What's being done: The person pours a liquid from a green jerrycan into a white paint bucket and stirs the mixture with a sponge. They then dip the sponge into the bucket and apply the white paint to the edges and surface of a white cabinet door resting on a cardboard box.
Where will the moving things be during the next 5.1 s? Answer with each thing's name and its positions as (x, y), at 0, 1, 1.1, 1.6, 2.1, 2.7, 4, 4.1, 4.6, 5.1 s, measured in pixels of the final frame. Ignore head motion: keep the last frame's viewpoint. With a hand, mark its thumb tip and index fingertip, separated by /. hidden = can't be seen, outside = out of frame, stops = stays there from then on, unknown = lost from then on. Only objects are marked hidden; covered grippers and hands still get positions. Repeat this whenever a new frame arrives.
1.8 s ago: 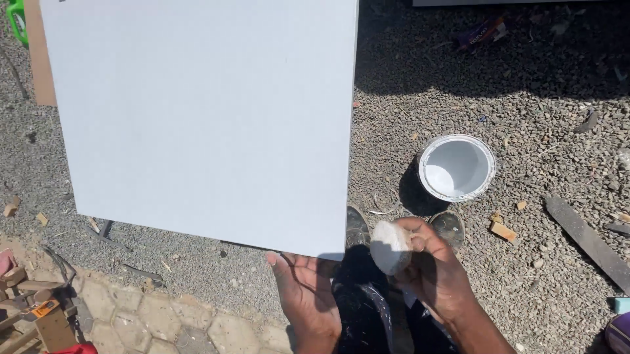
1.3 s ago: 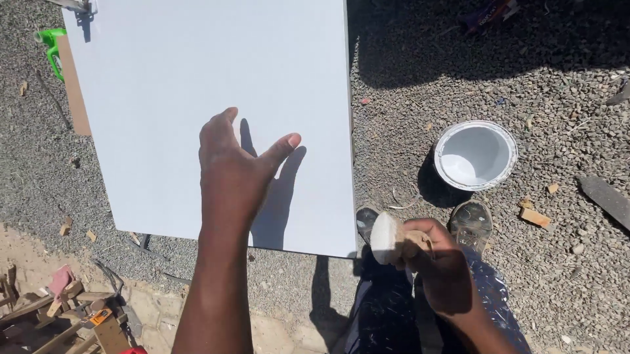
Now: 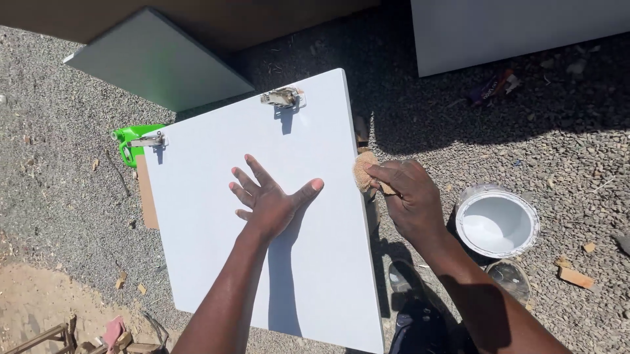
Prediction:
round tan sponge pad: (366, 171) (348, 71) (342, 22) (351, 250) (356, 278) (317, 21) (385, 57) (396, 71) (393, 159) (442, 156)
white cabinet door with metal hinges: (261, 211) (261, 211) (261, 211) (261, 211) (261, 211) (261, 211) (261, 211) (261, 211) (261, 211) (251, 197)
left hand: (326, 179)/(247, 156) (319, 184)/(245, 157) (318, 184)/(244, 156) (316, 183)/(240, 158) (315, 184)/(239, 159) (314, 186)/(240, 161) (310, 180)/(238, 159) (309, 178)/(240, 157) (292, 126)/(250, 109) (290, 83)/(272, 79)
right hand: (380, 182)/(369, 170) (382, 84)/(351, 62) (358, 24)/(342, 10) (347, 274)/(367, 258) (358, 295)/(358, 284) (316, 26)/(311, 10) (386, 38)/(391, 46) (392, 54)/(401, 73) (391, 140)/(388, 156) (454, 156)/(465, 180)

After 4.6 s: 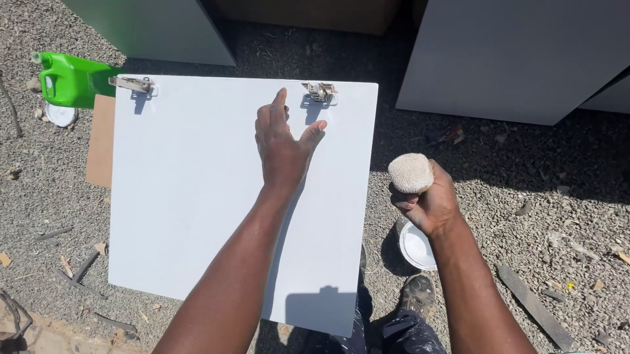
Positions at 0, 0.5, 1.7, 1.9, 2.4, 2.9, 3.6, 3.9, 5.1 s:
round tan sponge pad: (411, 173) (433, 180) (394, 211) (381, 259) (361, 333) (381, 300) (422, 251) (422, 227) (420, 236)
white cabinet door with metal hinges: (239, 197) (250, 176) (268, 174) (321, 213) stops
left hand: (325, 121)/(284, 91) (345, 83)/(331, 74) (346, 116)/(304, 98) (343, 118)/(304, 103) (336, 121)/(301, 108) (341, 138)/(302, 110) (422, 324)/(418, 309) (417, 298)/(412, 288) (425, 299)/(426, 296)
right hand: (412, 158)/(407, 170) (441, 182)/(446, 203) (387, 193)/(372, 191) (382, 240)/(385, 231) (368, 328)/(355, 310) (391, 285)/(381, 286) (425, 251)/(427, 250) (419, 232)/(418, 226) (431, 237)/(432, 239)

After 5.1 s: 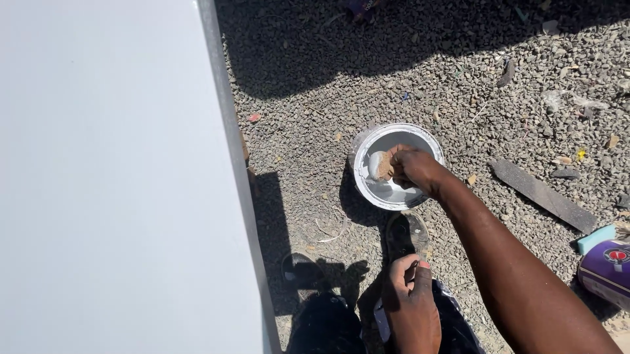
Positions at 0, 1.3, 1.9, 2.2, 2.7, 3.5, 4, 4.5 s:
round tan sponge pad: (381, 165) (389, 187) (387, 196) (385, 168) (382, 149) (380, 186) (388, 188) (393, 193)
left hand: (421, 264)/(421, 256) (439, 263)/(438, 256) (432, 261)/(432, 252) (426, 261)/(425, 252) (411, 261)/(413, 253) stops
right hand: (398, 160)/(401, 163) (381, 166)/(389, 181) (380, 181)/(393, 192) (390, 150)/(401, 172) (391, 157)/(391, 165) (394, 176)/(384, 184) (380, 172)/(392, 178) (382, 178)/(391, 179)

